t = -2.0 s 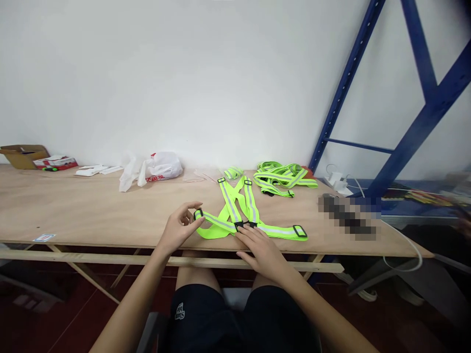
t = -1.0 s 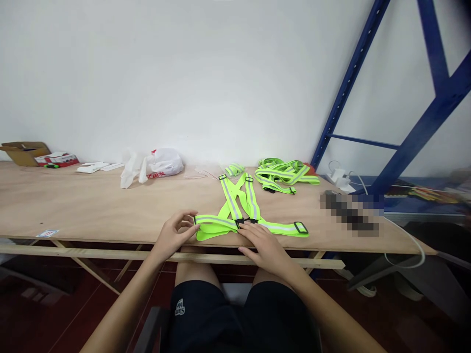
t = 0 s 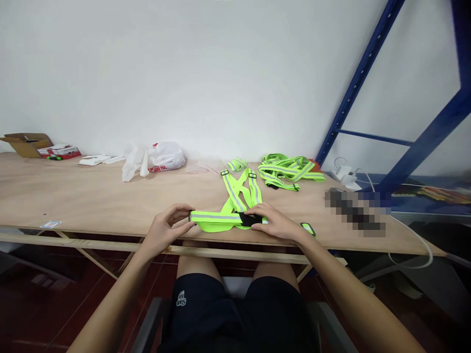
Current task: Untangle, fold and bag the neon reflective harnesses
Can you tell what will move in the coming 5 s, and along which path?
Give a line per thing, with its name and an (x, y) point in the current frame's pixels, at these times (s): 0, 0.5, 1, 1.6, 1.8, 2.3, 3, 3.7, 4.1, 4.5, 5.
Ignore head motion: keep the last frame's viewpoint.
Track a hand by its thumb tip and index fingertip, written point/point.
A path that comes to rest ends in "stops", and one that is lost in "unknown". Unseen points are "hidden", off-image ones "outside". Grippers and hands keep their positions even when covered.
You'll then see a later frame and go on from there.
neon reflective harness: (240, 206) (241, 206) (244, 207) (246, 206) (248, 204) (249, 203) (248, 205) (248, 206) (245, 204) (240, 196) (241, 196)
left hand: (195, 223)/(193, 210) (191, 226)/(189, 213) (197, 234)/(197, 216) (219, 199)/(215, 185) (263, 203)/(260, 189) (279, 231)/(282, 221) (274, 235)/(277, 226) (280, 251)/(276, 226) (268, 253)/(267, 228) (263, 254)/(262, 231) (238, 226)/(245, 226)
right hand: (251, 225)/(243, 214) (252, 228)/(243, 219) (254, 237)/(244, 226) (248, 250)/(237, 231) (248, 251)/(238, 231) (291, 231)/(285, 222) (305, 231)/(300, 222) (302, 227)/(295, 215) (266, 209)/(260, 198) (224, 224)/(217, 216) (230, 208)/(223, 204)

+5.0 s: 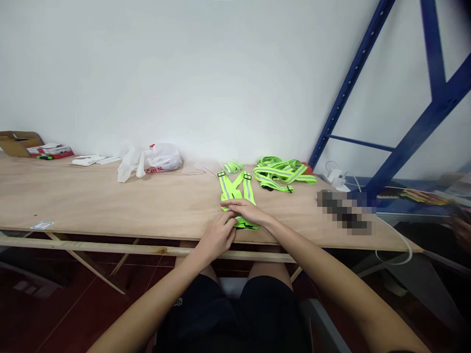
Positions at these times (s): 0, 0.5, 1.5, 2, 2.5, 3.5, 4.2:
neon reflective harness: (237, 196) (237, 201) (238, 207) (240, 210) (240, 204) (241, 208) (244, 211)
left hand: (234, 226)/(240, 226) (237, 229)/(239, 223) (240, 245)/(238, 223) (230, 241)/(238, 228) (233, 224)/(231, 226) (236, 218)/(235, 218) (239, 228)/(236, 227)
right hand: (226, 208)/(219, 205) (250, 226)/(240, 221) (247, 246)/(244, 232) (251, 243)/(244, 233) (250, 224)/(245, 219) (248, 223)/(243, 211) (250, 243)/(243, 224)

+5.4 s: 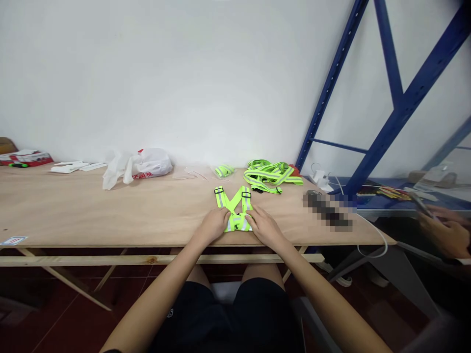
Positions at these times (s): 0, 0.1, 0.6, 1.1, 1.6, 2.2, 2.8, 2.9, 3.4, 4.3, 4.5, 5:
neon reflective harness: (235, 214) (236, 214) (236, 213) (237, 215) (238, 218) (239, 219) (240, 229) (239, 228) (238, 226) (238, 216) (237, 218) (233, 227)
left hand: (229, 213)/(230, 218) (230, 212)/(231, 218) (233, 218)/(235, 215) (230, 222)/(228, 227) (231, 222)/(229, 226) (232, 225)/(231, 228) (237, 243)/(233, 235) (237, 244)/(233, 233) (231, 250)/(235, 233) (236, 205)/(234, 209) (236, 207)/(232, 214) (229, 231)/(232, 221)
right hand: (246, 216)/(244, 214) (246, 216)/(244, 213) (242, 221)/(239, 215) (243, 219)/(241, 215) (235, 199)/(235, 193) (234, 201)/(234, 206) (251, 227)/(245, 210) (250, 258)/(243, 228) (249, 245)/(239, 232) (242, 212)/(235, 209) (241, 213)/(233, 209) (238, 229)/(234, 223)

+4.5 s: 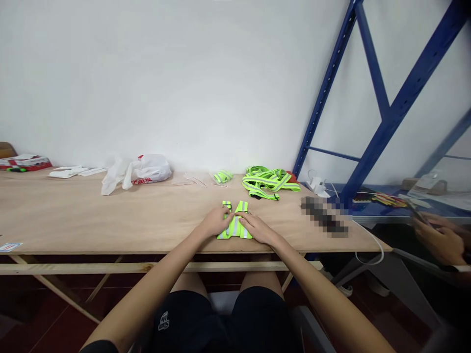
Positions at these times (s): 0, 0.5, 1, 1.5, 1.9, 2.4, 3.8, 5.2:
neon reflective harness: (235, 224) (231, 233) (232, 235) (234, 224) (232, 219) (233, 219) (230, 214) (231, 214)
clear plastic zip bag: (197, 179) (197, 179) (197, 179) (197, 179) (197, 179) (197, 179) (197, 179) (209, 179)
left hand: (234, 213)/(231, 219) (227, 237)/(231, 227) (225, 260)/(231, 236) (231, 230)/(229, 226) (227, 208)/(218, 214) (227, 210)/(222, 209) (217, 199)/(218, 190) (218, 184)/(217, 182)
right hand: (239, 218)/(232, 214) (236, 235)/(232, 228) (240, 260)/(232, 237) (238, 229)/(239, 227) (233, 214)/(236, 218) (234, 211)/(237, 213) (229, 224)/(229, 206) (229, 222)/(231, 205)

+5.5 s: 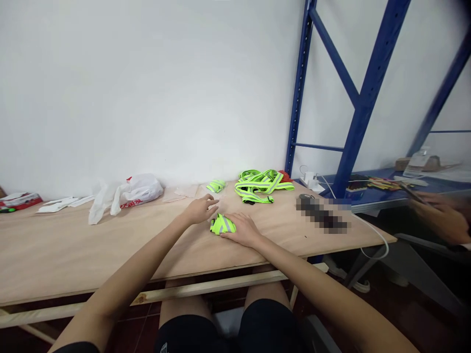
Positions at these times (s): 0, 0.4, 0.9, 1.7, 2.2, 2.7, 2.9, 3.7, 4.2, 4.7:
neon reflective harness: (223, 225) (223, 225) (222, 224) (222, 224) (225, 220) (222, 228) (224, 226) (223, 223) (220, 214) (213, 222)
clear plastic zip bag: (211, 203) (213, 208) (203, 215) (198, 224) (198, 224) (206, 229) (210, 228) (216, 225) (212, 220) (210, 226)
left hand: (215, 206)/(217, 202) (208, 211)/(208, 205) (193, 227)/(198, 221) (205, 240)/(211, 208) (209, 237)/(211, 207) (220, 242)/(225, 212) (224, 242)/(229, 215) (226, 236)/(231, 215) (223, 222)/(226, 211) (214, 200)/(219, 204)
right hand: (221, 236)/(222, 216) (221, 236)/(223, 216) (220, 235)/(222, 216) (221, 234)/(222, 216) (222, 228)/(224, 211) (223, 238)/(220, 220) (223, 238)/(221, 220) (224, 231)/(227, 219) (227, 216)/(227, 206) (218, 203)/(216, 203)

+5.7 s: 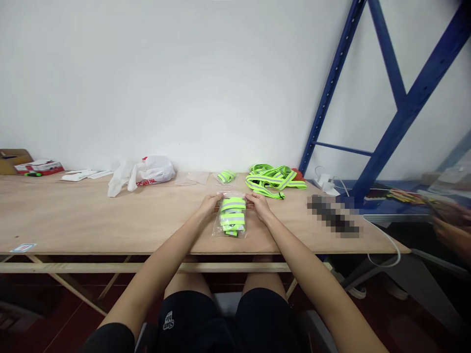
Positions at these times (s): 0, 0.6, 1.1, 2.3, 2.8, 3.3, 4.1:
neon reflective harness: (233, 216) (235, 218) (236, 221) (235, 225) (234, 223) stops
clear plastic zip bag: (231, 215) (234, 218) (235, 221) (233, 225) (233, 223) stops
left hand: (225, 192)/(226, 198) (226, 196)/(227, 201) (229, 200)/(227, 205) (235, 205)/(232, 206) (231, 203)/(227, 204) stops
right hand: (244, 194)/(245, 198) (241, 198)/(244, 201) (240, 199)/(242, 203) (236, 205)/(239, 208) (237, 203)/(240, 207) (236, 204)/(239, 207) (239, 201)/(240, 203)

